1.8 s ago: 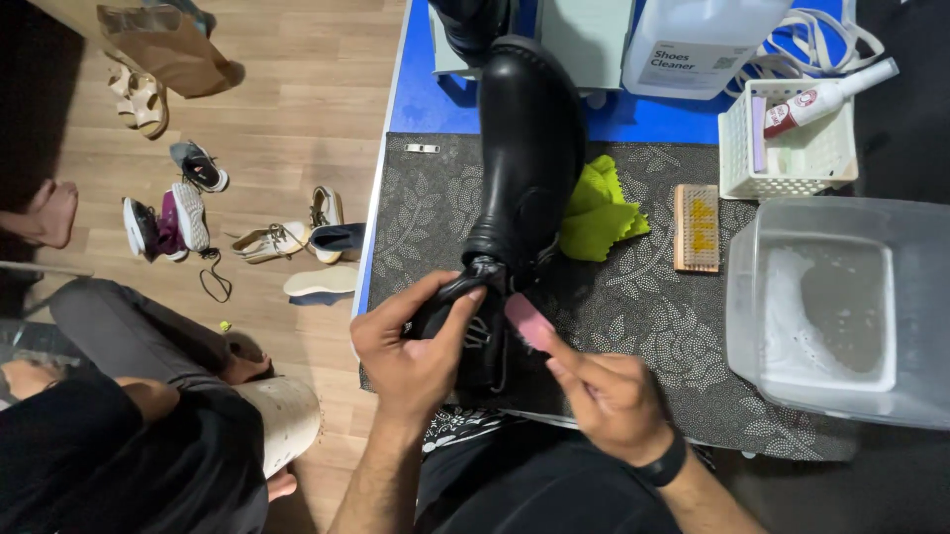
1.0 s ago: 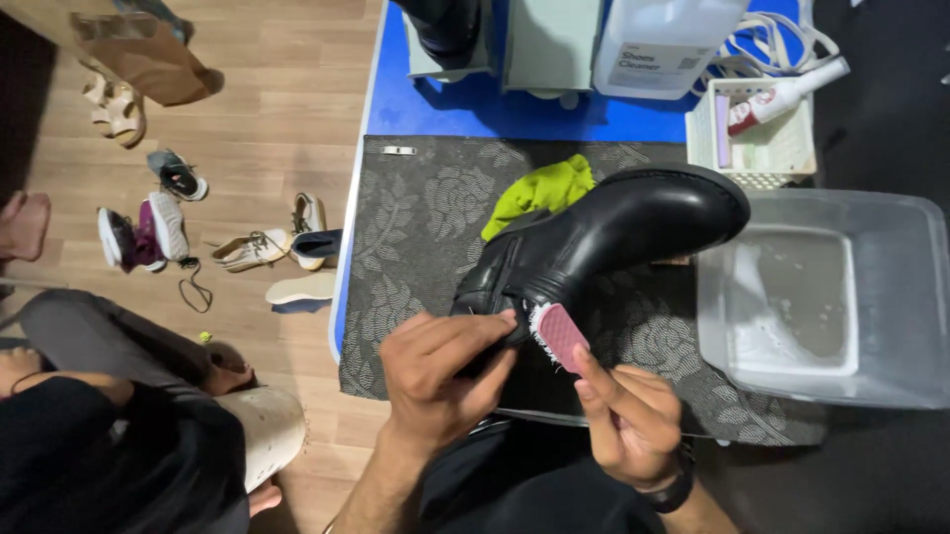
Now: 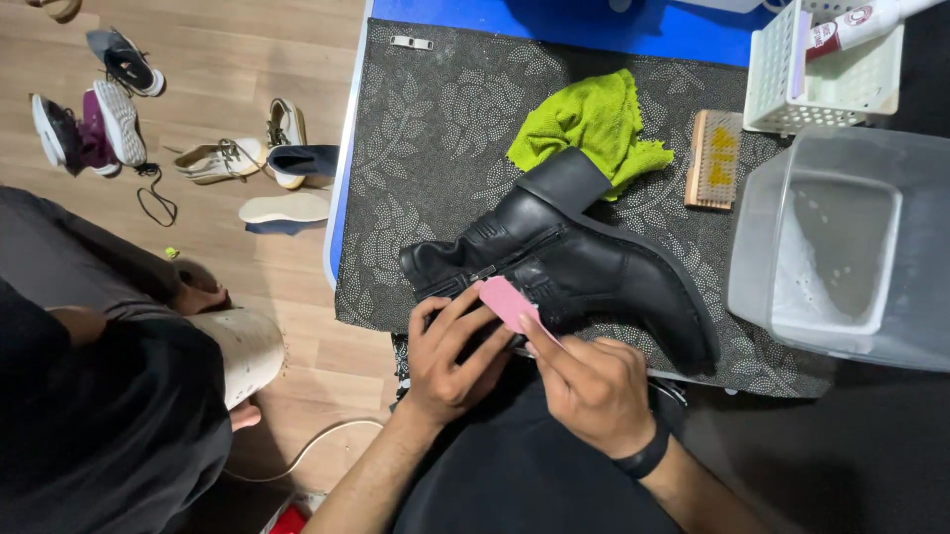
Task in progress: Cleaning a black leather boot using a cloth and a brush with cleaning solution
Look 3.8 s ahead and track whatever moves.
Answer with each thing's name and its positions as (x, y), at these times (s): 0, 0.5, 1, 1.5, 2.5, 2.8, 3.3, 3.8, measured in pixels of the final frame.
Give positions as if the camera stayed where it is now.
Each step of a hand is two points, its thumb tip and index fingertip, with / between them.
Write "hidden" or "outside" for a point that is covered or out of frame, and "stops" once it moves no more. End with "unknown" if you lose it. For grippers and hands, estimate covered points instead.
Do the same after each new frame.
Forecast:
black leather boot: (561, 267) (561, 272) (584, 263) (583, 261) (586, 264) (583, 266) (579, 276) (579, 288)
pink cleaning brush: (520, 314) (562, 373) (541, 315) (578, 367) (575, 338) (530, 334) (599, 348) (639, 357)
left hand: (503, 344)/(512, 329) (498, 342)/(499, 328) (514, 339)/(511, 321) (512, 332)/(512, 315) (512, 326)/(511, 312) (508, 329)/(507, 313) (509, 338)/(510, 324) (512, 345)/(511, 334)
right hand: (541, 343)/(527, 322) (582, 398)/(570, 368) (562, 361)/(556, 314) (604, 393)/(588, 354) (605, 373)/(597, 333) (556, 365)/(549, 336) (624, 386)/(622, 352) (657, 398)/(660, 365)

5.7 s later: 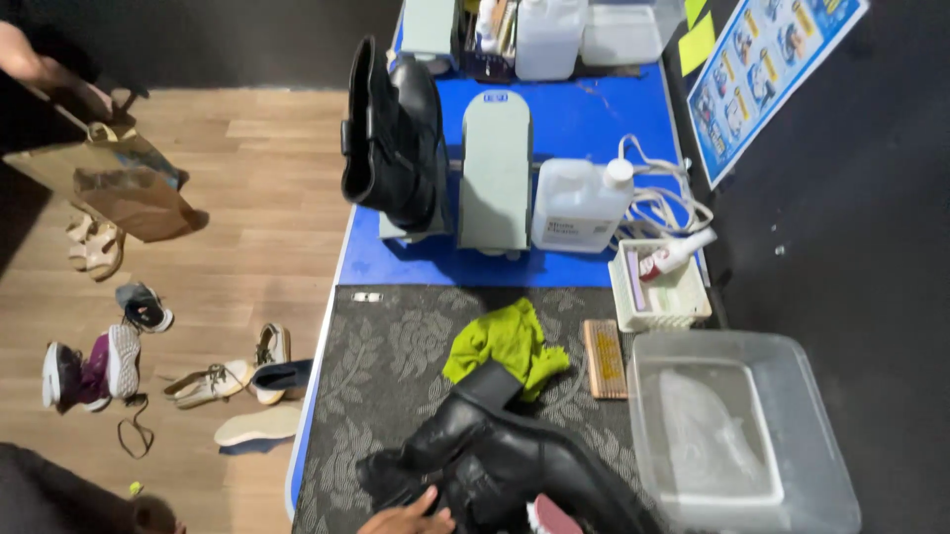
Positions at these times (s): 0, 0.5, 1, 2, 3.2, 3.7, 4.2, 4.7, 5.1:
black leather boot: (497, 460) (432, 464) (421, 455) (425, 449) (363, 460) (363, 466) (358, 464) (359, 471) (373, 480)
pink cleaning brush: hidden (549, 501) (565, 400) (539, 330) stops
lime green cloth: (505, 344) (505, 344) (505, 344) (491, 347) (419, 449) (418, 459) (423, 461) (428, 453) (484, 385)
left hand: (434, 532)/(454, 515) (387, 462)/(404, 451) (382, 487)/(359, 467) (400, 469)/(381, 457) (397, 456)/(387, 438) (393, 474)/(382, 456) (394, 462)/(374, 457) (389, 448)/(369, 456) (386, 445)/(372, 441)

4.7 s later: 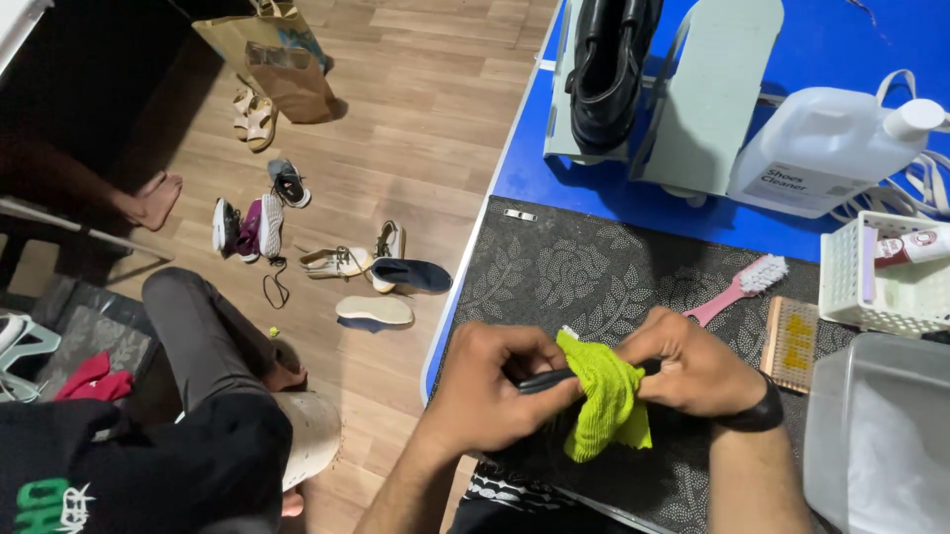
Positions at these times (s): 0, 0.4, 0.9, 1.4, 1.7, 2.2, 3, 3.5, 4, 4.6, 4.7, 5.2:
black leather boot: (546, 393) (560, 406) (546, 427) (566, 438) (572, 430) (565, 428) (573, 431) (686, 406) (600, 423) (597, 419) (601, 407) (577, 427)
lime green cloth: (603, 393) (655, 339) (603, 390) (611, 363) (613, 339) (622, 350) (603, 351) (588, 360) (626, 328) (630, 323) (668, 308) (599, 328)
left hand: (582, 379)/(559, 382) (579, 376)/(562, 367) (569, 384)/(558, 385) (581, 371)/(559, 374) (584, 375)/(561, 381) (589, 364)/(563, 371) (588, 377)/(559, 391) (571, 377)/(552, 388) (597, 374)/(573, 376) (583, 374)/(570, 370) (583, 373)/(571, 370) (573, 352)/(566, 350)
right hand: (607, 393)/(606, 398) (638, 369)/(635, 378) (621, 395)/(601, 388) (610, 389)/(608, 391) (625, 358)/(621, 395) (604, 378)/(611, 369) (609, 377)/(605, 375) (613, 382)/(594, 358) (640, 357)/(623, 359) (656, 342)/(641, 338) (686, 335)/(670, 319) (625, 382)/(621, 382)

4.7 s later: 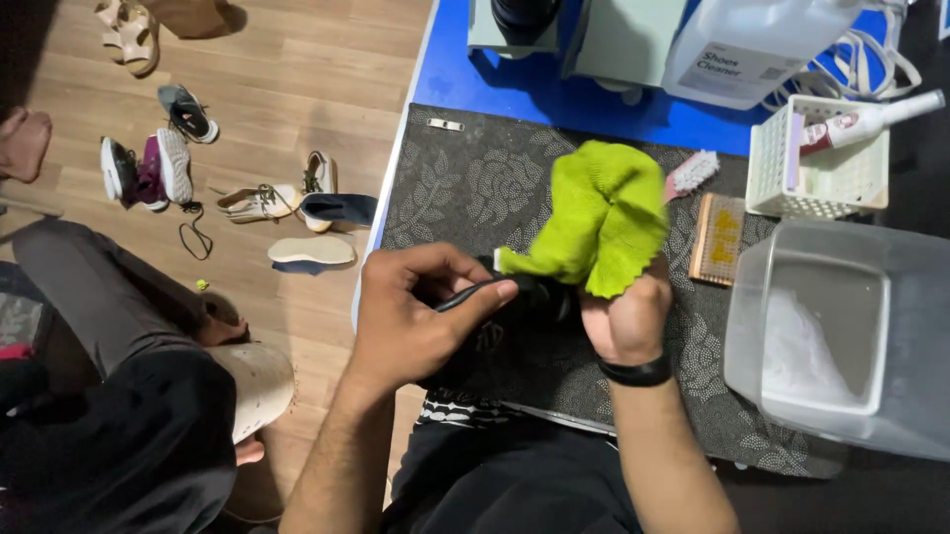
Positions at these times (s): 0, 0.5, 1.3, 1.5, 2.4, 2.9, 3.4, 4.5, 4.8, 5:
black leather boot: (527, 323) (504, 347) (525, 324) (525, 341) (530, 357) (502, 355) (507, 361) (529, 329) (508, 348) (505, 353)
lime green cloth: (598, 215) (531, 244) (566, 229) (557, 249) (543, 271) (588, 323) (565, 331) (542, 268) (545, 291) (540, 297)
left hand: (507, 290)/(494, 288) (498, 269)/(490, 267) (521, 288)/(503, 284) (517, 299)/(500, 294) (512, 310)/(487, 314) (514, 306)/(490, 313) (518, 307)/(493, 313) (522, 301)/(495, 310) (515, 302)/(492, 310) (513, 303)/(491, 312)
right hand: (617, 243)/(600, 228) (559, 297)/(554, 298) (576, 266)/(567, 259) (565, 298)/(559, 283) (555, 322)/(566, 341) (561, 367)/(576, 373) (549, 390)/(597, 319) (608, 224)/(563, 238) (591, 325)/(549, 252) (576, 341)/(538, 270)

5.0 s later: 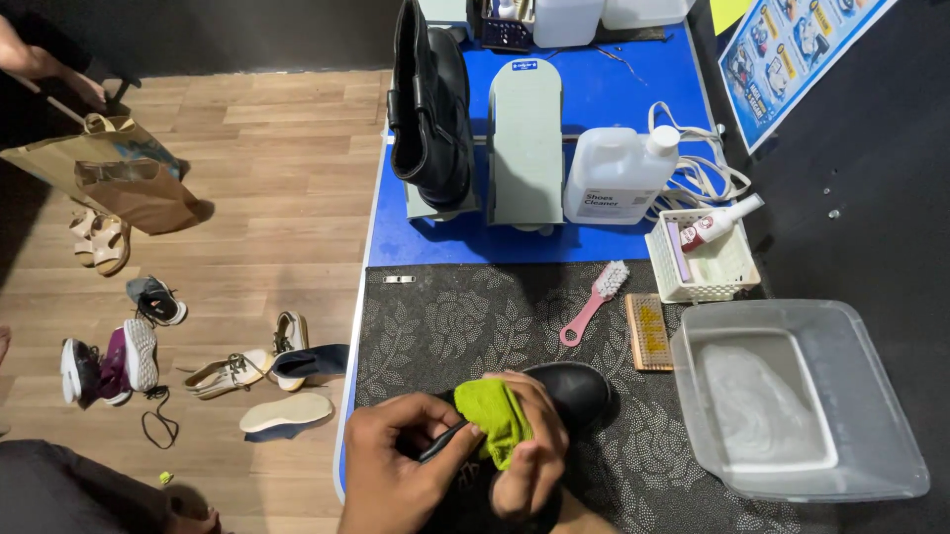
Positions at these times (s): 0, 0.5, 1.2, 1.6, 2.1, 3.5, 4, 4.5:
black leather boot: (482, 475) (503, 450) (495, 419) (473, 434) (481, 389) (500, 406) stops
pink cleaning brush: (592, 303) (592, 303) (595, 296) (602, 299) (619, 273) (805, 387) (829, 418) (855, 452)
lime green cloth: (493, 417) (506, 372) (498, 299) stops
left hand: (478, 425)/(460, 438) (486, 429)/(461, 441) (473, 417)/(461, 418) (353, 494)/(364, 411) (429, 401)/(401, 368) (445, 377)/(452, 377) (427, 372)/(438, 383) (439, 359)/(437, 391)
right hand: (530, 449)/(492, 391) (530, 340)/(519, 355) (553, 318)/(569, 300) (563, 328)/(581, 319) (591, 313)/(601, 319) (817, 396)/(814, 380) unknown

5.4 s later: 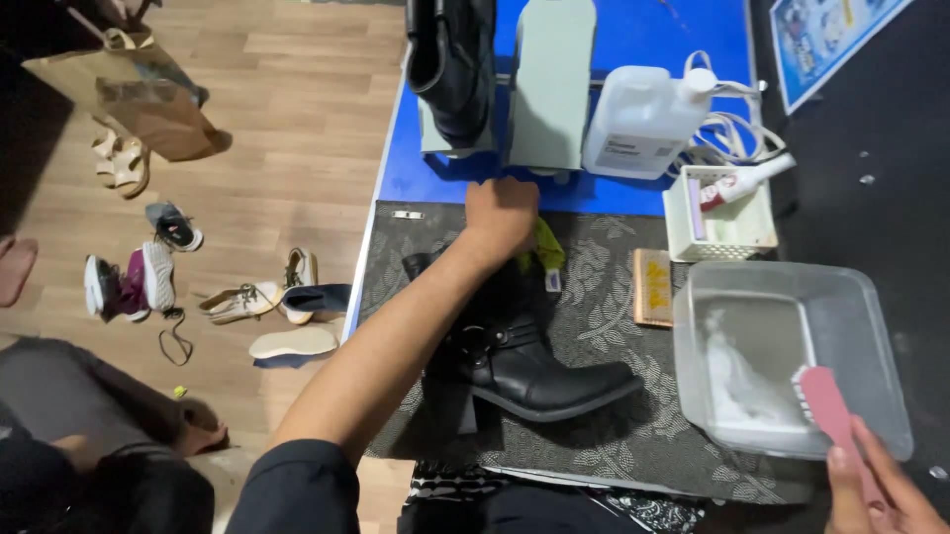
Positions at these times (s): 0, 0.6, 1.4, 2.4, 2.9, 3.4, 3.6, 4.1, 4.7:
pink cleaning brush: (839, 430) (847, 432) (853, 437) (854, 433) (855, 431) (833, 424) (836, 423) (846, 431) (861, 428)
lime green cloth: (545, 245) (489, 280) (491, 327) (495, 318) (497, 314) (349, 250) (371, 270) (468, 315) (508, 211)
left hand: (519, 224)/(524, 210) (458, 299)/(480, 276) (564, 395)/(491, 332) (560, 370)/(494, 332) (548, 363)/(501, 323) (312, 260)/(318, 247) (354, 278)/(356, 271) (508, 359)/(506, 313) (501, 267)/(509, 226)
right hand: (832, 449)/(852, 419) (843, 451)/(866, 427) (852, 466)/(872, 436) unknown

